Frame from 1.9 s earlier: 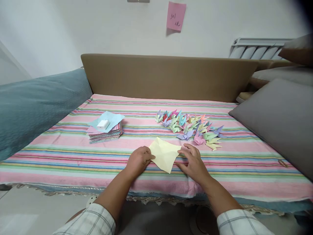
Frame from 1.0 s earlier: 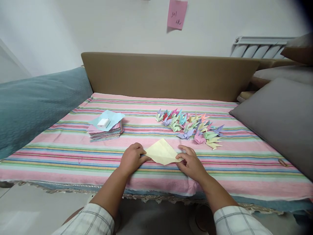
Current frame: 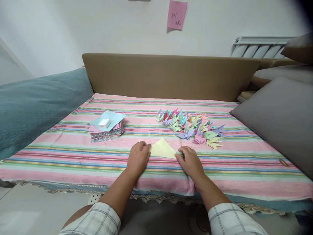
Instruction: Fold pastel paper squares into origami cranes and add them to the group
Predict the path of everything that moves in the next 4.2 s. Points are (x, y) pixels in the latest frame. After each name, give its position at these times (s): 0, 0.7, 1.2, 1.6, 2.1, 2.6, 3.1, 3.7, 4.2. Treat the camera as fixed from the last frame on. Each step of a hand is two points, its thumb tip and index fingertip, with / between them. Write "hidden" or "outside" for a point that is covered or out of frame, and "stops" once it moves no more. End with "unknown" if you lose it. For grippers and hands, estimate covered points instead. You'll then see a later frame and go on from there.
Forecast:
pale yellow origami paper: (162, 149) (162, 147) (163, 148) (162, 150) (162, 149) (163, 149) (164, 157) (164, 155) (168, 148)
left hand: (149, 152)/(151, 147) (169, 175)/(167, 157) (165, 173)/(163, 156) (152, 164)/(151, 157) (146, 156)/(143, 155) (147, 157)/(149, 155) (146, 160)/(153, 159) (149, 157)/(151, 155) (151, 152)/(148, 154)
right hand: (177, 154)/(178, 152) (171, 160)/(169, 151) (173, 163)/(171, 156) (179, 160)/(178, 157) (181, 158)/(181, 158) (181, 158)/(179, 152) (182, 162)/(174, 158) (181, 160)/(175, 155) (185, 154)/(183, 152)

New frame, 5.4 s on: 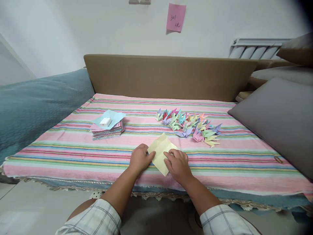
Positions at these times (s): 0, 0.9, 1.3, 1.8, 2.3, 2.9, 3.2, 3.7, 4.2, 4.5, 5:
left hand: (154, 151)/(151, 155) (161, 167)/(162, 160) (159, 162)/(163, 160) (162, 169)/(160, 157) (161, 165)/(160, 155) (163, 170)/(160, 155) (159, 156)/(157, 156) (158, 157)/(156, 157) (158, 157)/(154, 159) stops
right hand: (166, 158)/(164, 153) (167, 159)/(166, 157) (172, 159)/(168, 158) (172, 159)/(168, 158) (169, 158)/(166, 159) (164, 162)/(162, 156) (164, 162)/(162, 156) (171, 157)/(169, 151) (170, 150)/(175, 138) (170, 154)/(168, 146) (171, 156)/(166, 147)

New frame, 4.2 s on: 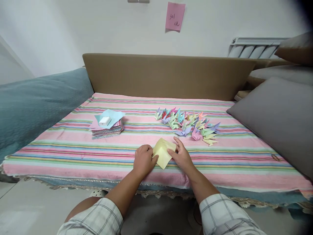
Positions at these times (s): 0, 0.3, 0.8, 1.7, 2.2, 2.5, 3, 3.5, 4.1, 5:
left hand: (157, 155)/(154, 157) (157, 155)/(155, 157) (157, 156)/(154, 157) (156, 155)/(154, 154) (156, 156)/(155, 152) (157, 156)/(155, 153) (157, 155)/(154, 154) (157, 155)/(155, 154) (157, 156)/(156, 155) (157, 158)/(161, 149)
right hand: (168, 148)/(174, 137) (169, 153)/(167, 145) (169, 154)/(165, 146) (168, 156)/(163, 149) (168, 158)/(163, 150) (169, 155)/(168, 152) (170, 157)/(168, 157) (171, 156)/(168, 153) (167, 151)/(169, 152) (161, 172)/(163, 158)

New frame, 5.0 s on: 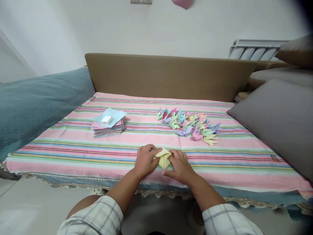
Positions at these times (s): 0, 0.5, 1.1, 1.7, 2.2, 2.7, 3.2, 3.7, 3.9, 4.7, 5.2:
left hand: (158, 157)/(162, 148) (158, 163)/(165, 153) (158, 164)/(162, 155) (157, 164)/(155, 157) (162, 168)/(160, 155) (157, 158)/(156, 152) (155, 153)/(156, 157) (156, 158)/(157, 156) (156, 159)/(158, 156) (158, 159)/(160, 155) (159, 158)/(161, 155)
right hand: (162, 171)/(164, 157) (173, 153)/(170, 152) (170, 158)/(166, 153) (170, 158)/(168, 155) (169, 159)/(167, 158) (168, 159)/(166, 157) (167, 158)/(165, 156) (167, 160)/(165, 155) (166, 160)/(165, 155) stops

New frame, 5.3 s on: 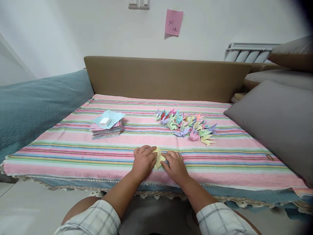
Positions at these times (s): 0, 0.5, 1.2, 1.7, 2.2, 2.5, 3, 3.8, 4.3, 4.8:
pale yellow origami paper: (158, 158) (159, 157) (158, 157) (157, 156) (157, 156) (158, 154) (158, 155) (163, 153) (162, 155) (159, 156)
left hand: (156, 157)/(158, 156) (157, 160)/(157, 164) (157, 161)/(157, 165) (162, 166)/(162, 157) (162, 168)/(160, 166) (161, 165)/(161, 164) (161, 164)/(162, 156) (165, 164)/(166, 158) (161, 161)/(157, 161) (157, 160)/(155, 160)
right hand: (162, 161)/(161, 154) (162, 161)/(161, 155) (163, 161)/(161, 157) (163, 161)/(161, 156) (163, 160)/(160, 155) (163, 160)/(161, 155) (164, 160)/(162, 155) (168, 154)/(167, 154) (169, 155)/(166, 153) (162, 162)/(162, 157)

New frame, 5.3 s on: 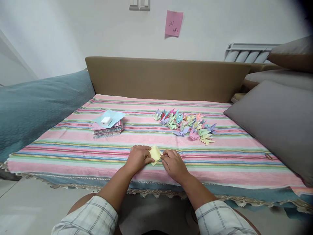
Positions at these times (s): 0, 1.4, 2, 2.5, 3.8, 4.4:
left hand: (154, 160)/(152, 159) (156, 164)/(156, 157) (161, 166)/(160, 154) (162, 164)/(160, 152) (152, 153)/(155, 145) (152, 152)/(155, 150)
right hand: (162, 160)/(159, 158) (163, 163)/(158, 159) (164, 158)/(160, 157) (163, 157)/(160, 151) (162, 157)/(158, 155) (162, 158)/(158, 156)

